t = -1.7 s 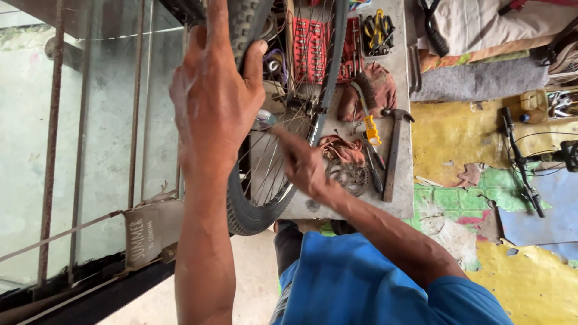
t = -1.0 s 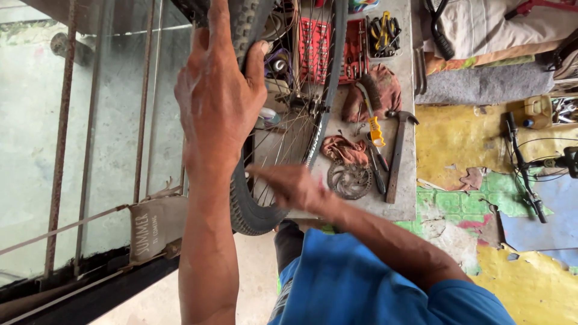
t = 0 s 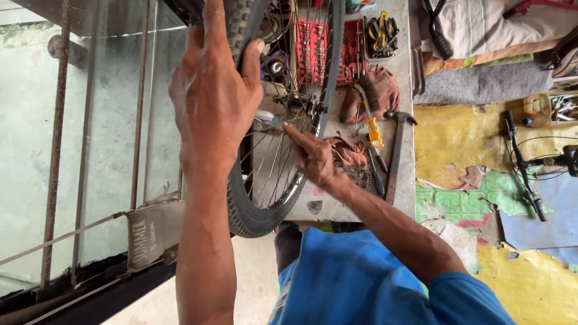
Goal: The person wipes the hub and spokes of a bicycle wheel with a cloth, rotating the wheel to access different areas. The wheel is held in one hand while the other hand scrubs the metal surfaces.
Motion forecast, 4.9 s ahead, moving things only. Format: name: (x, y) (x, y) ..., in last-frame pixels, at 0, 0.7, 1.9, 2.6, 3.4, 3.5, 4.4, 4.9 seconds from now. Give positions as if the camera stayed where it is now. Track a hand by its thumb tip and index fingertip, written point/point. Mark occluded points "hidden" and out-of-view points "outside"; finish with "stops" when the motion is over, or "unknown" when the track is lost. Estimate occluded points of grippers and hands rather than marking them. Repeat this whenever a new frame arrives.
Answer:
small piece of sandpaper: (284, 125) hidden (292, 133) (305, 115) hidden hidden (255, 188) (251, 195)
left hand: (253, 43)/outside (259, 36)/outside (247, 36)/outside (256, 32)/outside (249, 36)/outside (248, 33)/outside (235, 37)/outside (240, 30)/outside
right hand: (295, 140)/(285, 126) (290, 177)/(277, 163) (302, 148)/(294, 133) (305, 136)/(304, 119) (301, 148)/(299, 132) (304, 150)/(300, 134) (283, 199)/(264, 182) (279, 205)/(260, 199)

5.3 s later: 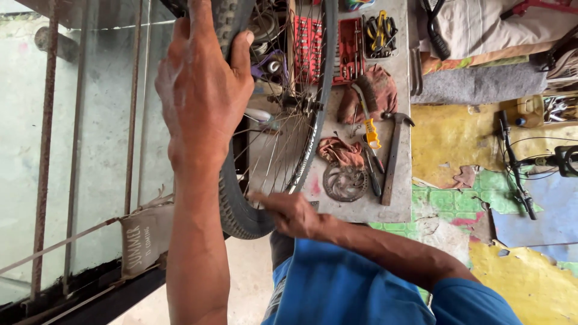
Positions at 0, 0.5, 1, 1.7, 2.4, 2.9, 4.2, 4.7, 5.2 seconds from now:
bicycle wheel with knobby tire: (276, 102) (264, 107) (257, 119) (245, 102) (261, 85) (267, 85) (262, 82) stops
small piece of sandpaper: (251, 196) hidden hidden hidden hidden (292, 96) (280, 103) (277, 129) (275, 151)
left hand: (246, 33)/outside (251, 35)/outside (250, 45)/outside (222, 27)/outside (240, 18)/outside (252, 16)/outside (245, 5)/outside (247, 14)/outside (248, 12)/outside
right hand: (280, 202)/(262, 188) (274, 198)/(259, 180) (253, 190)/(240, 176) (272, 156)/(254, 135) (288, 149)/(268, 127) (306, 117)/(293, 93) (286, 121)/(276, 98) (290, 144)/(278, 117) (296, 164)/(277, 147)

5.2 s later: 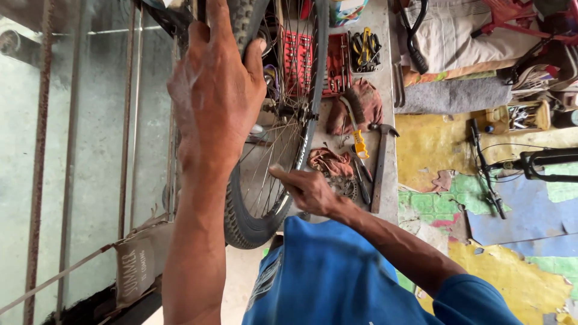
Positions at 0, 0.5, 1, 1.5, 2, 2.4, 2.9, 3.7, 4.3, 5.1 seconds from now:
small reddish-pink cloth: (330, 162) (326, 159) (338, 151) (293, 119) (289, 141) (276, 150) (281, 137) (290, 140) (282, 164) (288, 154)
small piece of sandpaper: (274, 169) (323, 196) (323, 196) (323, 196) (323, 196) (323, 196) (323, 196) hidden hidden hidden
left hand: (259, 44)/outside (262, 40)/outside (258, 46)/outside (260, 47)/outside (251, 52)/outside (256, 53)/outside (248, 53)/outside (258, 47)/outside (254, 49)/outside (241, 48)/outside
right hand: (295, 180)/(277, 165) (334, 171)/(333, 146) (342, 145)/(342, 143) (298, 121)/(291, 107) (297, 137)/(292, 129) (274, 160)/(267, 154) (279, 146)/(273, 137) (289, 143)/(285, 137) (283, 163)/(275, 167) (287, 152)/(283, 145)

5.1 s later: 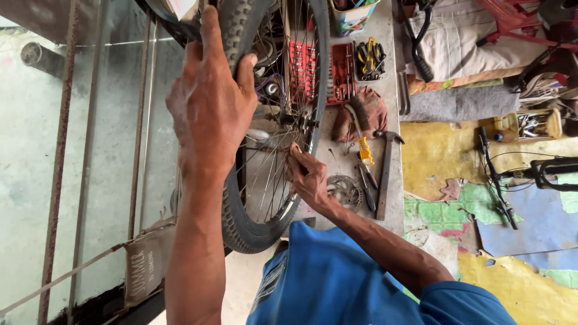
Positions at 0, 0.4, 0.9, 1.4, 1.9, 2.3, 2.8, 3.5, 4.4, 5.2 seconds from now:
small reddish-pink cloth: (293, 159) (305, 151) (300, 157) (301, 136) (266, 147) (258, 161) (255, 169) (290, 147) (249, 197) (258, 208)
left hand: (248, 58)/(201, 3) (255, 62)/(209, 7) (256, 60)/(212, 5) (256, 62)/(209, 7) (265, 67)/(221, 11) (265, 68)/(220, 14) (256, 66)/(210, 12) (253, 74)/(202, 23) (257, 71)/(209, 15) (258, 63)/(211, 10)
right hand: (291, 158)/(288, 151) (313, 151)/(304, 149) (303, 155)/(295, 157) (305, 143)/(299, 135) (268, 162)/(260, 149) (262, 161)/(256, 151) (255, 164)/(248, 151) (297, 146)/(294, 137) (253, 200)/(244, 196) (265, 220)/(256, 213)

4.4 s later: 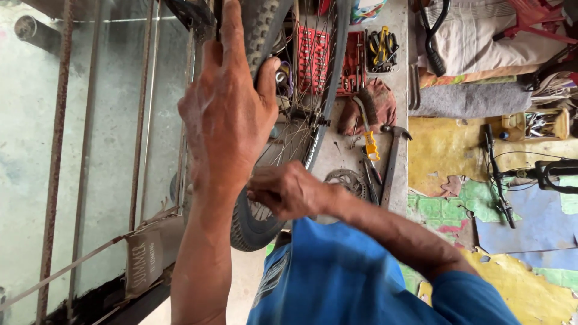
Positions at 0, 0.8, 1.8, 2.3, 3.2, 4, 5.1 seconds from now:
bicycle wheel with knobby tire: (287, 111) (286, 112) (279, 115) (282, 110) (281, 113) (294, 108) (331, 91)
small reddish-pink cloth: (256, 193) (264, 204) (281, 149) (281, 146) (335, 146) (361, 155) (361, 155)
small piece of sandpaper: hidden (330, 197) (330, 197) (330, 197) (330, 197) (338, 188) (333, 164)
left hand: (273, 61)/outside (275, 53)/outside (262, 60)/outside (265, 54)/outside (266, 53)/(227, 14) (275, 57)/outside (300, 26)/outside
right hand: (260, 196)/(251, 192) (272, 217)/(263, 210) (280, 156)/(274, 146) (279, 149)/(279, 140) (337, 142)/(331, 140) (334, 178)/(333, 171) (338, 175)/(334, 171)

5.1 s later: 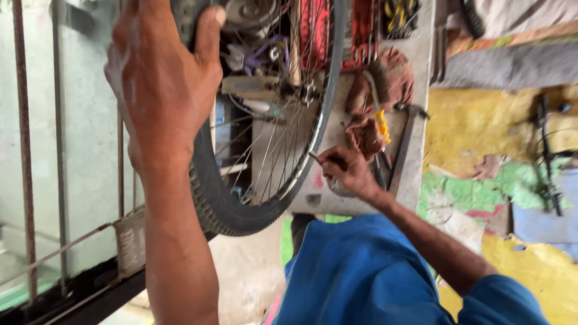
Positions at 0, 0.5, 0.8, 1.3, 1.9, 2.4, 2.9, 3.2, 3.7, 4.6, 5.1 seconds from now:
bicycle wheel with knobby tire: (271, 88) (258, 94) (256, 94) (265, 95) (259, 102) (254, 103) (250, 102) (249, 103) (255, 104) (252, 101) (253, 108)
small piece of sandpaper: (314, 156) (293, 110) (291, 116) (297, 118) (282, 175) (235, 197) (237, 197) hidden hidden (275, 129) (274, 135)
left hand: (220, 14)/outside (206, 20)/outside (203, 26)/outside (217, 20)/outside (209, 29)/(162, 3) (204, 32)/(160, 6) (196, 32)/(150, 10) (197, 34)/(155, 13) (208, 34)/(157, 8) (203, 28)/(157, 3) (207, 37)/(162, 18)
right hand: (325, 166)/(321, 161) (298, 127)/(296, 112) (291, 132)/(290, 117) (298, 136)/(292, 121) (295, 184)/(281, 171) (269, 209)/(244, 193) (265, 216)/(242, 200) (285, 159)/(271, 142) (288, 178)/(267, 153) (295, 151)/(277, 130) (293, 147)/(277, 135)

